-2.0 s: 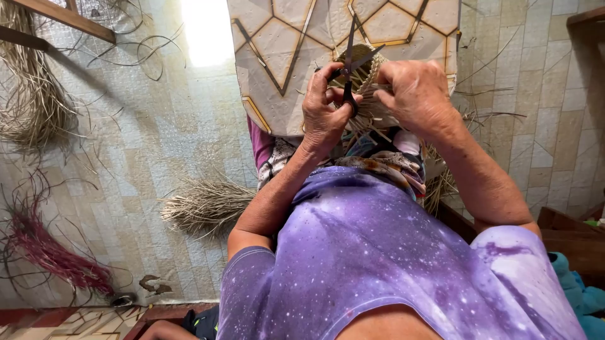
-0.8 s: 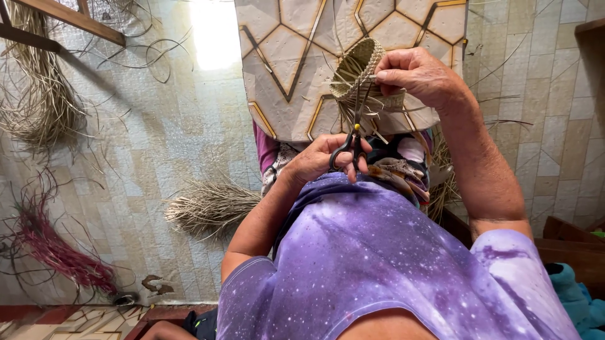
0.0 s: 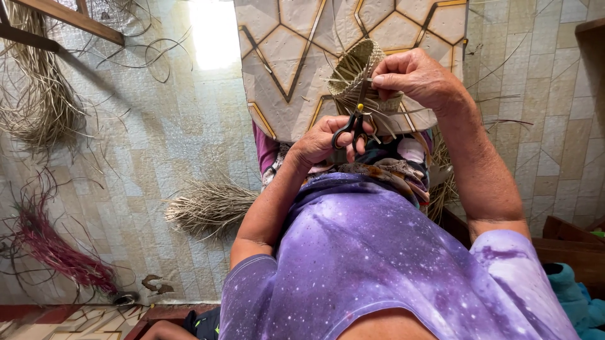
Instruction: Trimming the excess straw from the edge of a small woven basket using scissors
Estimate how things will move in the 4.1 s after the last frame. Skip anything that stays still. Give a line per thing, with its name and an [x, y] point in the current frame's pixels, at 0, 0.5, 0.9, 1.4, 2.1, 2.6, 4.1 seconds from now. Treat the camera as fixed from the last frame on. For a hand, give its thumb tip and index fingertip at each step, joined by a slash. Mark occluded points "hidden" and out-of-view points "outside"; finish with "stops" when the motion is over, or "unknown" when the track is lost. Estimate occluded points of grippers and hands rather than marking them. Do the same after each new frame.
black-handled scissors: [358, 113] [360, 112] [362, 112] [362, 110] [314, 82] [337, 73] [338, 80]
small woven straw basket: [359, 74] [359, 73] [360, 74] [359, 74] [362, 85] [368, 97] [381, 95]
left hand: [352, 137]/[368, 129] [354, 134]/[369, 130] [356, 136]/[372, 130] [357, 135]/[371, 128] [337, 90]/[314, 72] [343, 104]/[332, 68] [357, 104]/[334, 78]
right hand: [377, 82]/[376, 84] [378, 82]/[377, 86] [378, 84]/[377, 88] [375, 82]/[376, 86] [385, 100]/[384, 102] [384, 88]/[389, 92] [376, 112]/[371, 117]

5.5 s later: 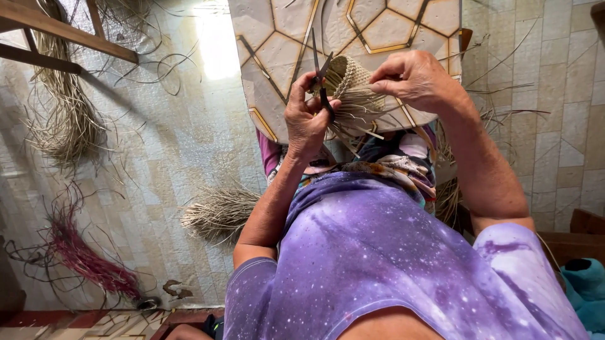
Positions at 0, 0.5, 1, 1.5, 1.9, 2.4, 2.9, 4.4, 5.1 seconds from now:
black-handled scissors: [320, 78] [323, 76] [334, 69] [344, 71] [339, 73] [328, 75] [259, 105] [286, 99] [284, 101]
small woven straw basket: [348, 85] [352, 87] [348, 81] [351, 83] [353, 85] [349, 80] [343, 79] [411, 82] [400, 78]
left hand: [340, 105]/[318, 74] [341, 106]/[319, 73] [344, 102]/[326, 67] [349, 102]/[334, 69] [351, 106]/[332, 72] [348, 98]/[321, 69] [284, 117]/[261, 104] [298, 107]/[274, 96] [297, 106]/[272, 96]
right hand: [375, 90]/[371, 84] [390, 60]/[384, 65] [362, 88]/[377, 100] [370, 88]/[377, 96] [385, 104]/[374, 97] [358, 101]/[362, 99] [368, 72]/[370, 72] [449, 80]/[441, 61] [439, 76]/[432, 66]

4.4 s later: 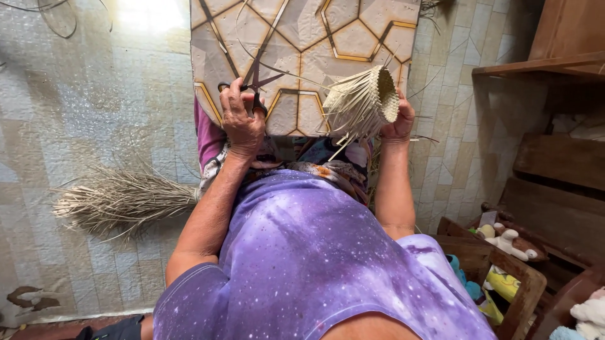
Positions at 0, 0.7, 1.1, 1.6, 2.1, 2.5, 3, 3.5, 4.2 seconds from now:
black-handled scissors: [252, 86] [252, 88] [270, 96] [319, 88] [218, 99] [260, 176] [274, 125] [321, 137] [324, 118]
small woven straw basket: [367, 98] [364, 92] [352, 81] [341, 79] [333, 76] stops
left hand: [264, 98]/[241, 79] [264, 97]/[241, 80] [293, 111]/[267, 87] [328, 106]/[309, 77] [245, 111]/[228, 98] [251, 213]/[259, 196] [301, 160]/[298, 123] [312, 160]/[320, 160] [312, 140]/[325, 135]
right hand: [397, 103]/[395, 86] [396, 98]/[392, 89] [380, 92]/[382, 89] [354, 97]/[357, 100] [355, 83]/[353, 85] [344, 86]/[344, 88] [342, 85]/[343, 87] [349, 90]/[350, 91] [346, 93]/[348, 96]

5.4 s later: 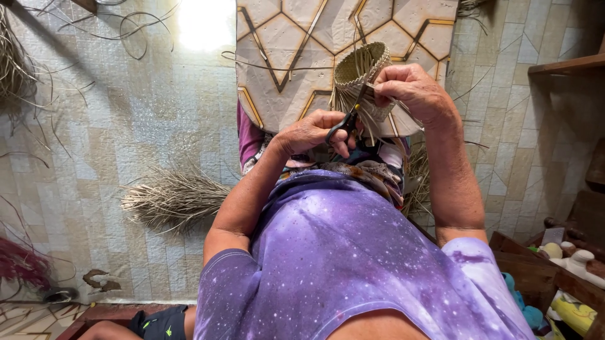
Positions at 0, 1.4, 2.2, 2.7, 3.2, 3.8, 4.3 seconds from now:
black-handled scissors: [354, 111] [324, 104] [344, 69] [323, 66] [302, 61] [352, 73] [337, 62]
small woven straw basket: [362, 74] [361, 74] [368, 99] [360, 89] [353, 81] [362, 78] [357, 82]
left hand: [345, 135]/[352, 133] [327, 119]/[336, 106] [337, 102]/[336, 64] [334, 93]/[320, 64] [326, 82]/[296, 57] [349, 102]/[340, 63] [348, 93]/[329, 57]
right hand: [372, 90]/[374, 95] [377, 93]/[375, 98] [398, 83]/[400, 89] [400, 78]/[396, 78] [375, 101]/[377, 101] [379, 102]/[375, 100] [370, 92]/[369, 94]

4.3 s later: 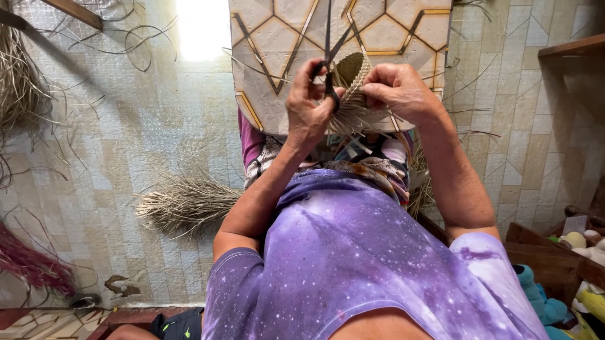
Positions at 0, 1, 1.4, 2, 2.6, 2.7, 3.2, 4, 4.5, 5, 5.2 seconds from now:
black-handled scissors: [328, 62] [348, 124] [351, 116] [353, 112] [299, 82] [312, 90] [348, 96] [333, 82] [336, 78] [351, 85] [337, 80]
small woven straw basket: [351, 80] [346, 83] [344, 83] [344, 83] [354, 83] [356, 82] [364, 92] [351, 83] [355, 83] stops
left hand: [343, 92]/[320, 57] [342, 148]/[357, 140] [342, 139]/[358, 132] [346, 134]/[362, 129] [331, 107]/[309, 69] [341, 111]/[321, 70] [339, 121]/[330, 63] [333, 113]/[312, 59] [342, 108]/[313, 58] [349, 112]/[326, 63] [348, 106]/[329, 69]
right hand: [365, 89]/[364, 91] [372, 87]/[372, 89] [369, 89]/[369, 92] [368, 89]/[369, 92] [373, 97]/[376, 98] [373, 97]/[375, 100] [373, 79]/[370, 82] [378, 98]/[377, 93] [384, 97]/[378, 96] [378, 98]/[380, 104] [374, 91]/[373, 93]

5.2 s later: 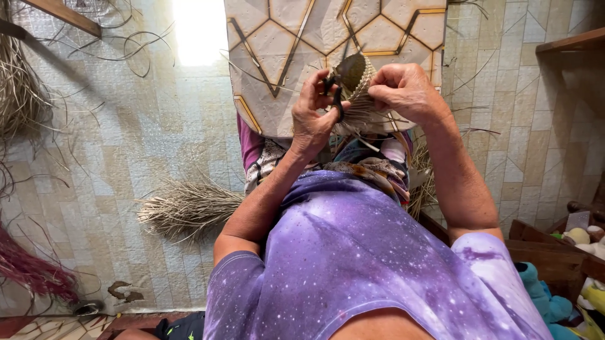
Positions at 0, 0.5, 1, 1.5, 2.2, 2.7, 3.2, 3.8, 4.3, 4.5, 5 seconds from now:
black-handled scissors: [336, 81] [351, 131] [348, 129] [346, 119] [343, 115] [337, 115] [297, 88] [326, 69] [310, 61] [309, 67] [299, 57]
small woven straw basket: [355, 81] [344, 86] [340, 87] [336, 86] [332, 85] [329, 82] [336, 89] [352, 88] [352, 61] stops
left hand: [348, 107]/[327, 70] [347, 161]/[361, 147] [344, 155]/[358, 147] [338, 142]/[356, 136] [337, 140]/[350, 133] [332, 143]/[341, 134] [317, 91]/[296, 75] [330, 105]/[320, 65] [330, 93]/[305, 61] [332, 88]/[302, 66] [323, 74]/[296, 56]
right hand: [373, 91]/[372, 93] [371, 85]/[371, 90] [372, 85]/[371, 90] [368, 90]/[368, 94] [364, 90]/[363, 95] [358, 96]/[361, 105] [363, 114]/[364, 122] [363, 99]/[347, 91] [360, 321]/[388, 308] [371, 294]/[396, 289] [377, 213]/[392, 218]

